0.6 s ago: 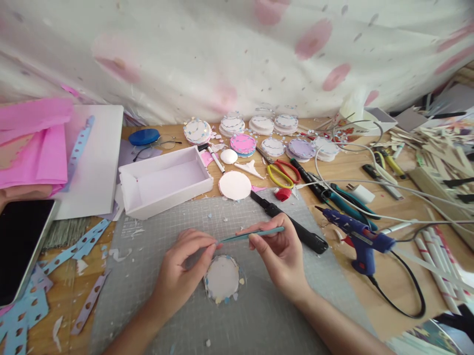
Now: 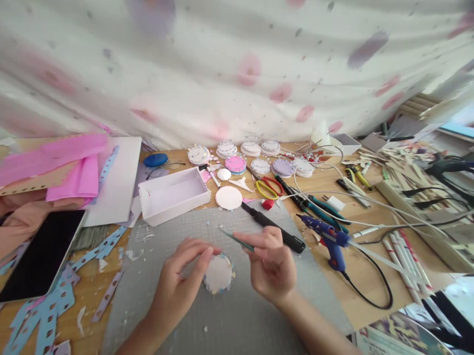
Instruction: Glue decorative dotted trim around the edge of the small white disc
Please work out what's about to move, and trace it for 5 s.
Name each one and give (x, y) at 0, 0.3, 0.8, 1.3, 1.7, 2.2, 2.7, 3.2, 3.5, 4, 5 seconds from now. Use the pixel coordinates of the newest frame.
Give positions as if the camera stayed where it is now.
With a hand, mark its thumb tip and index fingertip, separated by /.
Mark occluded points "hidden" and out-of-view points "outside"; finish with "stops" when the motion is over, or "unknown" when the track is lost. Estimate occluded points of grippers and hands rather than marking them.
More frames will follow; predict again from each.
teal tweezers: (243, 244) (226, 294) (175, 336) (179, 292) (201, 264) stops
blue hot glue gun: (328, 235) (328, 235) (328, 235) (343, 235) (254, 222) (254, 227) (256, 228) (256, 229) (256, 228) (256, 230) (322, 226)
tiny pale blue paper cutout: (221, 228) (205, 256) (173, 266) (184, 240) (209, 223) (213, 230) (213, 232) (213, 233) (213, 233) (213, 233) (207, 228)
left hand: (210, 249)/(220, 256) (217, 266)/(217, 288) (172, 287)/(174, 313) (184, 256)/(181, 277) (209, 238)/(204, 257) (210, 242)/(203, 261) (211, 243)/(201, 261) (210, 245)/(199, 262) (210, 245)/(198, 262) (210, 246)/(198, 263) (207, 239)/(203, 258)
right hand: (251, 246)/(256, 259) (242, 304)/(235, 327) (336, 261)/(352, 258) (315, 241)/(333, 253) (253, 230)/(257, 226) (255, 233)/(256, 229) (255, 234)/(257, 231) (256, 235)/(257, 231) (256, 235)/(257, 232) (256, 234)/(260, 235) (316, 236)/(328, 241)

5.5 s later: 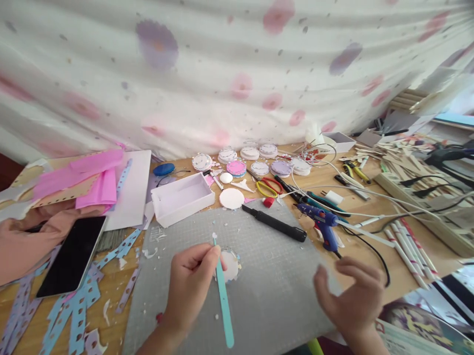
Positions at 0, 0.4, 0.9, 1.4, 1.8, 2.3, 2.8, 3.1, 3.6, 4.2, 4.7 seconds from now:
teal tweezers: (222, 291) (245, 254) (269, 237) (258, 241) (256, 243) (257, 244) (257, 243) (257, 242) (256, 242) (259, 234) (261, 223)
tiny pale blue paper cutout: (214, 236) (233, 232) (242, 231) (231, 240) (229, 242) (230, 243) (230, 242) (230, 242) (230, 242) hidden hidden
left hand: (216, 246)/(220, 274) (241, 239)/(231, 264) (235, 288)/(229, 244) (227, 276)/(226, 245) (228, 277)/(225, 245) (227, 279)/(225, 247) (227, 281)/(226, 248) (227, 281)/(226, 248) (226, 281)/(226, 249) (226, 279)/(226, 248) (228, 277)/(231, 248)

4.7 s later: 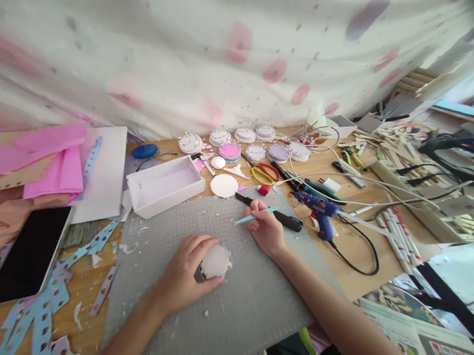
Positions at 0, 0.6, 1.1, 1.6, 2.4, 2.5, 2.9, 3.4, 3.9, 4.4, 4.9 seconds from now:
teal tweezers: (256, 215) (256, 216) (257, 214) (251, 210) (237, 194) (233, 196) (210, 200) (195, 200) (179, 199) (242, 208) (242, 221)
white rectangular box: (165, 185) (165, 185) (165, 185) (160, 185) (169, 194) (169, 195) (169, 196) (170, 196) (170, 196) (168, 185) (167, 184)
tiny pale blue paper cutout: hidden hidden hidden hidden hidden hidden hidden hidden hidden (214, 206) (214, 222)
left hand: (218, 272)/(222, 242) (218, 278)/(220, 250) (207, 292)/(202, 228) (167, 229)/(168, 214) (171, 240)/(174, 228) (171, 240)/(174, 228) (171, 240)/(175, 228) (170, 241)/(174, 229) (170, 241)/(175, 228) (163, 226)/(163, 211) (202, 232)/(207, 225)
right hand: (253, 211)/(258, 213) (253, 212)/(257, 213) (253, 210)/(254, 213) (251, 208)/(247, 205) (231, 194)/(239, 194) (227, 196)/(235, 197) (213, 202)/(212, 207) unknown

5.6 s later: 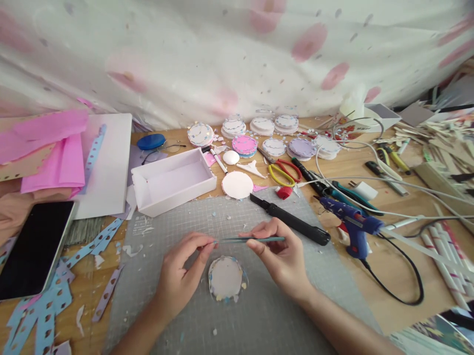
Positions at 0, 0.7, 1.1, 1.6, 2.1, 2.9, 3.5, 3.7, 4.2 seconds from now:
teal tweezers: (252, 240) (236, 253) (195, 340) outside (196, 278) (202, 278) stops
blue hot glue gun: (353, 219) (353, 219) (353, 219) (351, 218) (334, 213) (265, 231) stops
tiny pale blue paper cutout: (217, 241) (217, 229) (174, 266) (153, 280) (210, 225) (217, 237) stops
left hand: (209, 246)/(216, 246) (220, 256)/(232, 262) (190, 297)/(196, 315) (157, 318)/(163, 329) (207, 250)/(204, 269) (213, 251)/(211, 273) (214, 253)/(211, 276) stops
right hand: (249, 239)/(260, 241) (250, 271)/(247, 288) (303, 313)/(302, 333) (345, 232)/(354, 230) (310, 223)/(333, 215) (266, 238)/(269, 231) stops

